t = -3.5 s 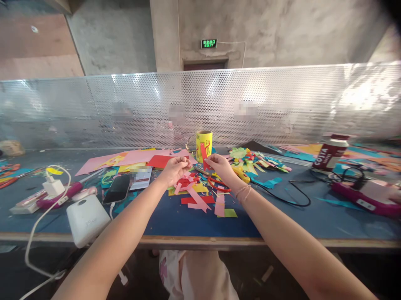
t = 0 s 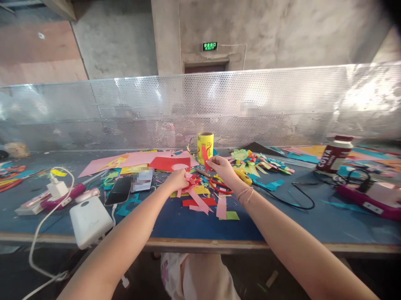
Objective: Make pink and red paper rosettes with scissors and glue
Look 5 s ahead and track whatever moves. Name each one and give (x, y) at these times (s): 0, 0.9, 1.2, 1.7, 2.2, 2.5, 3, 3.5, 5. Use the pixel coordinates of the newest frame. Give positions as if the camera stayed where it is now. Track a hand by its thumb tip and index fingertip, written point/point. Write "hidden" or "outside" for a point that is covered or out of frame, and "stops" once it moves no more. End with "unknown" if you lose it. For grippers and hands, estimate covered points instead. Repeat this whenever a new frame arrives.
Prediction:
pink and red paper rosette: (187, 183) (187, 184) (187, 185) (174, 156) (183, 173) (188, 176) (188, 169) (180, 168) (174, 171)

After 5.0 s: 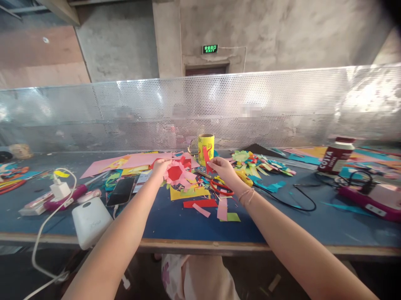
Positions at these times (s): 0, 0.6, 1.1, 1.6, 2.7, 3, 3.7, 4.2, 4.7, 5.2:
notched red paper ribbon: (207, 159) (207, 159) (208, 158) (208, 159) (210, 159) (211, 160) (214, 158) (202, 163) (204, 168) (204, 170)
pink and red paper rosette: (175, 172) (180, 174) (184, 185) (188, 190) (191, 184) (186, 174) (167, 170) (169, 154) (183, 161) (184, 162)
plain red paper strip: (200, 203) (200, 203) (200, 203) (200, 203) (200, 203) (207, 212) (195, 193) (191, 184) (195, 190) (195, 190)
yellow paper offcut: (188, 192) (188, 192) (188, 192) (188, 192) (175, 187) (180, 160) (170, 170) (164, 176) hidden hidden
small pink paper strip: (201, 210) (201, 210) (201, 210) (201, 210) (201, 210) (199, 207) (186, 190) hidden hidden hidden
left hand: (172, 160)/(171, 162) (165, 161)/(167, 160) (186, 178)/(183, 170) (188, 187)/(183, 184) (189, 181)/(191, 174) (185, 168)/(184, 167) (165, 170)/(163, 171) (174, 155)/(169, 153) (186, 165)/(182, 155) (187, 166)/(182, 155)
right hand: (208, 163)/(211, 166) (207, 162)/(211, 166) (208, 162)/(212, 165) (208, 162)/(212, 165) (211, 161)/(213, 163) (212, 161)/(212, 161) (214, 159)/(216, 159) (206, 169)/(207, 166) (202, 169)/(204, 167) (202, 172)/(201, 167)

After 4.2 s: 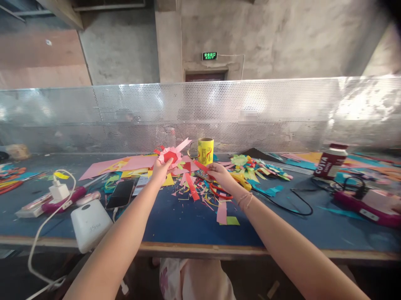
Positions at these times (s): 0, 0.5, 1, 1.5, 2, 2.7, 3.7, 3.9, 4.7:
notched red paper ribbon: (202, 167) (203, 171) (204, 174) (204, 173) (205, 172) (208, 172) (211, 173) (212, 174) (213, 177)
pink and red paper rosette: (170, 157) (183, 164) (184, 165) (184, 165) (184, 164) (186, 164) (187, 164) (189, 165) (189, 166)
left hand: (174, 158)/(170, 156) (186, 169)/(182, 158) (187, 169)/(182, 158) (186, 169)/(181, 157) (187, 169)/(181, 158) (187, 169)/(182, 158) (189, 170)/(185, 158) stops
right hand: (206, 172)/(207, 170) (202, 172)/(204, 171) (202, 176)/(201, 170) (207, 178)/(202, 169) (209, 175)/(205, 169) (211, 169)/(206, 169) (218, 168)/(209, 169) (209, 169)/(209, 170) (207, 172)/(205, 172)

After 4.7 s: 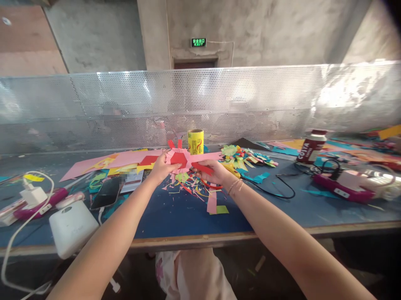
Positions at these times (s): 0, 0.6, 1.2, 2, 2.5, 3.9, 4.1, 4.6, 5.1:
notched red paper ribbon: (202, 168) (189, 177) (172, 171) (186, 171) (194, 171) (171, 196) stops
pink and red paper rosette: (179, 159) (176, 159) (175, 161) (177, 156) (177, 156) (178, 179) stops
right hand: (197, 164)/(195, 164) (191, 165)/(185, 161) (191, 168)/(180, 165) (189, 164)/(184, 162) (197, 155)/(193, 156) (189, 168)/(184, 168) (189, 167)/(185, 169) stops

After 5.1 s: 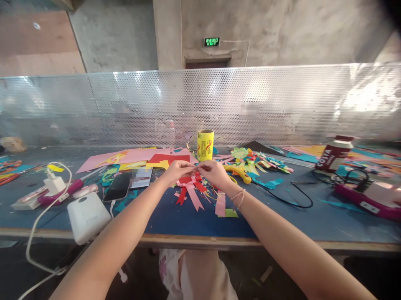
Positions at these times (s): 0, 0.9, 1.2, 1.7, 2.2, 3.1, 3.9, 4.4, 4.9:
plain red paper strip: hidden hidden hidden (195, 181) (201, 168) (187, 157) (192, 161) (196, 169) (190, 161)
red-handled scissors: hidden hidden hidden hidden (215, 182) (215, 182) (216, 166) (218, 155) (222, 152)
right hand: (200, 169)/(196, 171) (198, 164)/(202, 171) (207, 171)/(203, 174) (203, 186)/(204, 187) (213, 167)/(208, 166) (215, 175)/(213, 174) unknown

